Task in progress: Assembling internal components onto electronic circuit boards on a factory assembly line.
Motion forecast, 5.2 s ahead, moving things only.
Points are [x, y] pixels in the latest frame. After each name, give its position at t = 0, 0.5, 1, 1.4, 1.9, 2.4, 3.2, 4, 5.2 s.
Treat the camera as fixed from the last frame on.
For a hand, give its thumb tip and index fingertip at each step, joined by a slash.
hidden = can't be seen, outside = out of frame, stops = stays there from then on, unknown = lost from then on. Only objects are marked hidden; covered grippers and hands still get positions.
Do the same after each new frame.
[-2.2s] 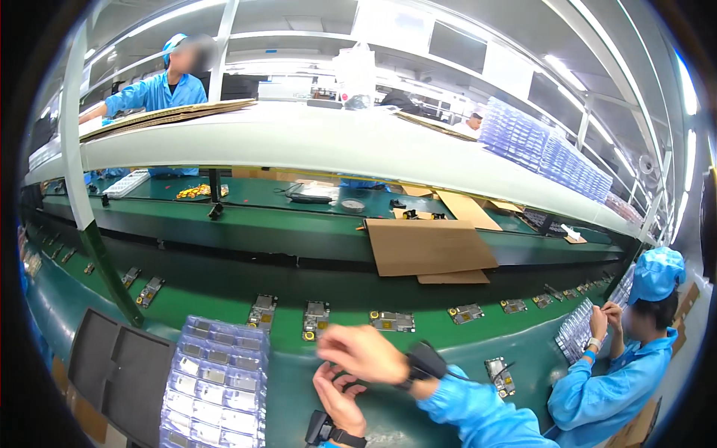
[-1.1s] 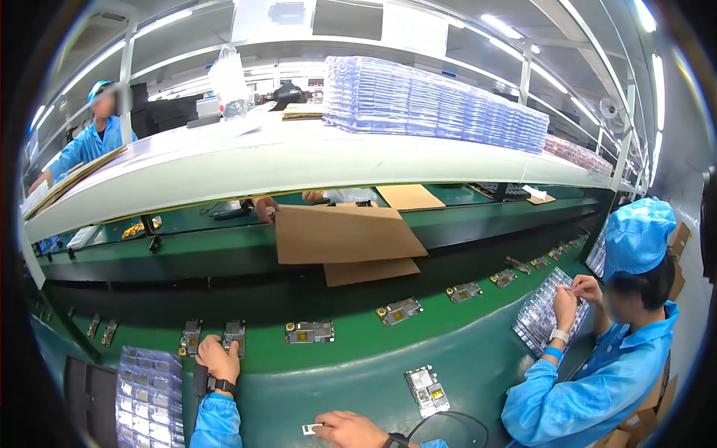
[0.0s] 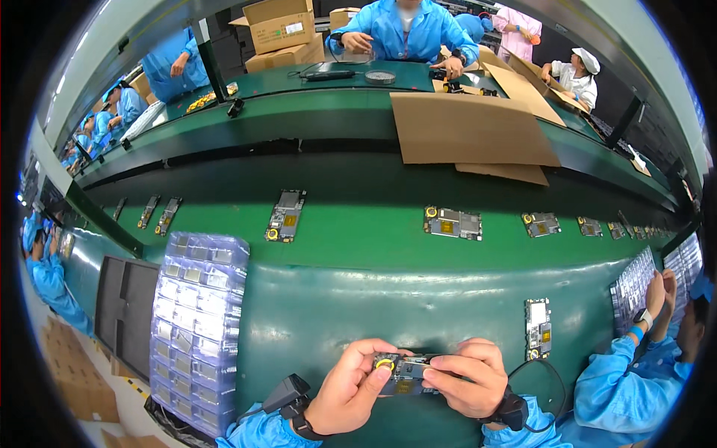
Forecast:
left hand: [387, 371]/[394, 346] [390, 374]/[394, 353] [396, 382]/[393, 355] [404, 388]/[398, 355] [403, 387]/[398, 356] [398, 381]/[393, 356] [394, 382]/[390, 359] [393, 381]/[387, 360] [398, 377]/[392, 363]

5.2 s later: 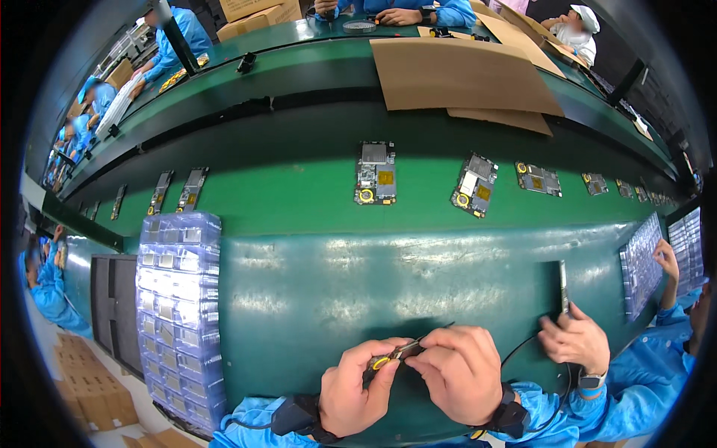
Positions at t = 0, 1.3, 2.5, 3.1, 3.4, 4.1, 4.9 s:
circuit board with yellow ring: [398, 356] [401, 363] hidden [381, 345] [437, 367] [439, 383] [444, 384]
small metal shield cover: [408, 352] hidden hidden hidden [445, 359] [449, 375] [452, 377]
left hand: [392, 361]/[382, 346] [389, 370]/[383, 351] [357, 354]/[349, 344] [368, 351]/[360, 321] [424, 352]/[416, 322] [435, 367]/[431, 359] [445, 379]/[425, 370]
right hand: [415, 360]/[422, 353] [426, 366]/[438, 355] [406, 360]/[404, 336] [415, 363]/[420, 345] [455, 376]/[463, 353] [456, 396]/[464, 370] [460, 385]/[460, 370]

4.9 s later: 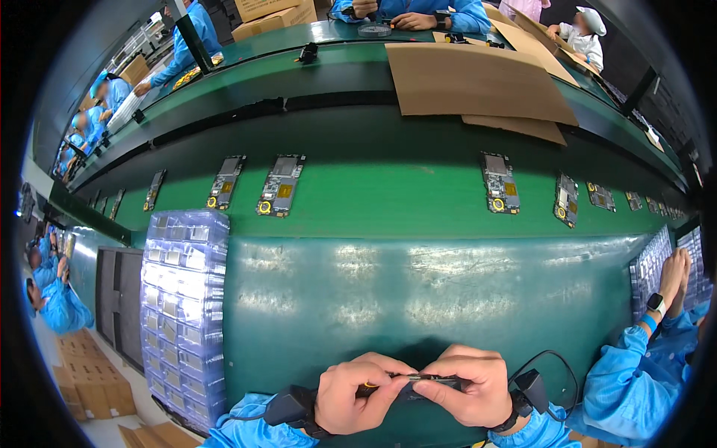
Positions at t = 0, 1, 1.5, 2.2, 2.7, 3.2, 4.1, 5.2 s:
circuit board with yellow ring: [401, 384] [418, 377] [400, 348] [386, 346] [380, 343] [388, 322] [382, 194] [382, 194]
small metal shield cover: [409, 379] [412, 380] [400, 350] [394, 343] [385, 337] [386, 314] [385, 184] [385, 184]
left hand: [403, 379]/[381, 368] [403, 373]/[406, 343] [388, 339]/[386, 314] [373, 341]/[366, 313] [361, 341]/[354, 313] [354, 285]/[326, 242] [319, 257]/[312, 238] [316, 302]/[339, 311]
right hand: [417, 387]/[418, 373] [426, 382]/[425, 371] [409, 347]/[413, 332] [391, 349]/[390, 328] [386, 343]/[386, 329] [390, 348]/[392, 309] [242, 264]/[231, 242] [349, 339]/[339, 320]

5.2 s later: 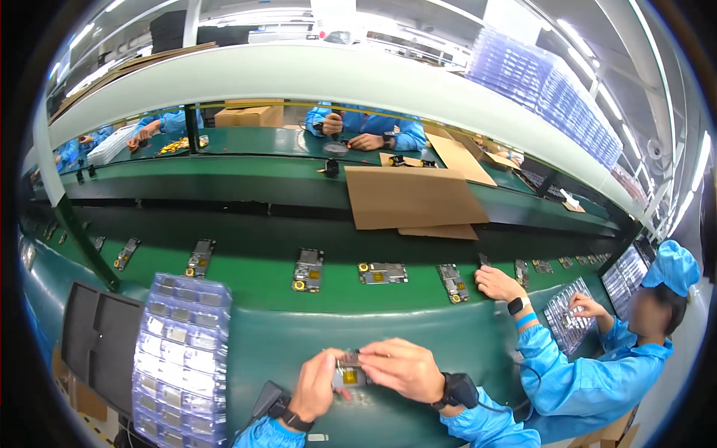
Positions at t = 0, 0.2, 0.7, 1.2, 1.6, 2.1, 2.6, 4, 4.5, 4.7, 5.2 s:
circuit board with yellow ring: [352, 371] [372, 387] [357, 390] [356, 393] [352, 392] [350, 394] [344, 395] [341, 395] [345, 395] [352, 396] [345, 395]
small metal shield cover: [352, 358] [368, 374] [362, 385] [359, 388] [355, 387] [353, 390] [349, 392] [345, 392] [347, 392] [352, 394] [343, 389]
left hand: [332, 355]/[347, 362] [357, 377]/[363, 382] [340, 390]/[346, 370] [340, 395]/[348, 377] [340, 399]/[346, 376] [339, 400]/[344, 376] [341, 396]/[339, 381] [340, 394]/[336, 381] [339, 396]/[334, 383] [342, 399]/[335, 380] [342, 393]/[325, 360]
right hand: [367, 371]/[359, 358] [387, 388]/[372, 373] [378, 398]/[370, 386] [374, 399]/[366, 388] [370, 398]/[363, 387] [367, 401]/[359, 389] [368, 400]/[355, 392] [356, 401]/[349, 388] [354, 395]/[350, 384] [356, 396]/[353, 387] [350, 394]/[346, 386]

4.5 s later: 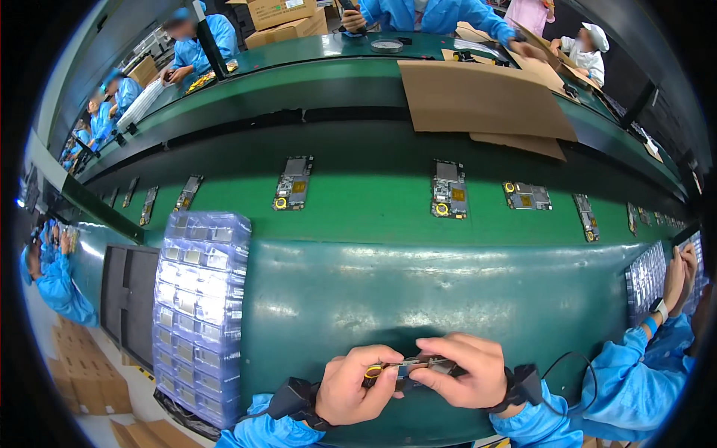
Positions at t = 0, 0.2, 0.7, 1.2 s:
left hand: [398, 371]/[393, 351] [401, 372]/[396, 346] [402, 364]/[386, 313] [398, 365]/[386, 309]
right hand: [418, 371]/[416, 358] [422, 371]/[420, 358] [414, 364]/[410, 350] [419, 353]/[412, 346]

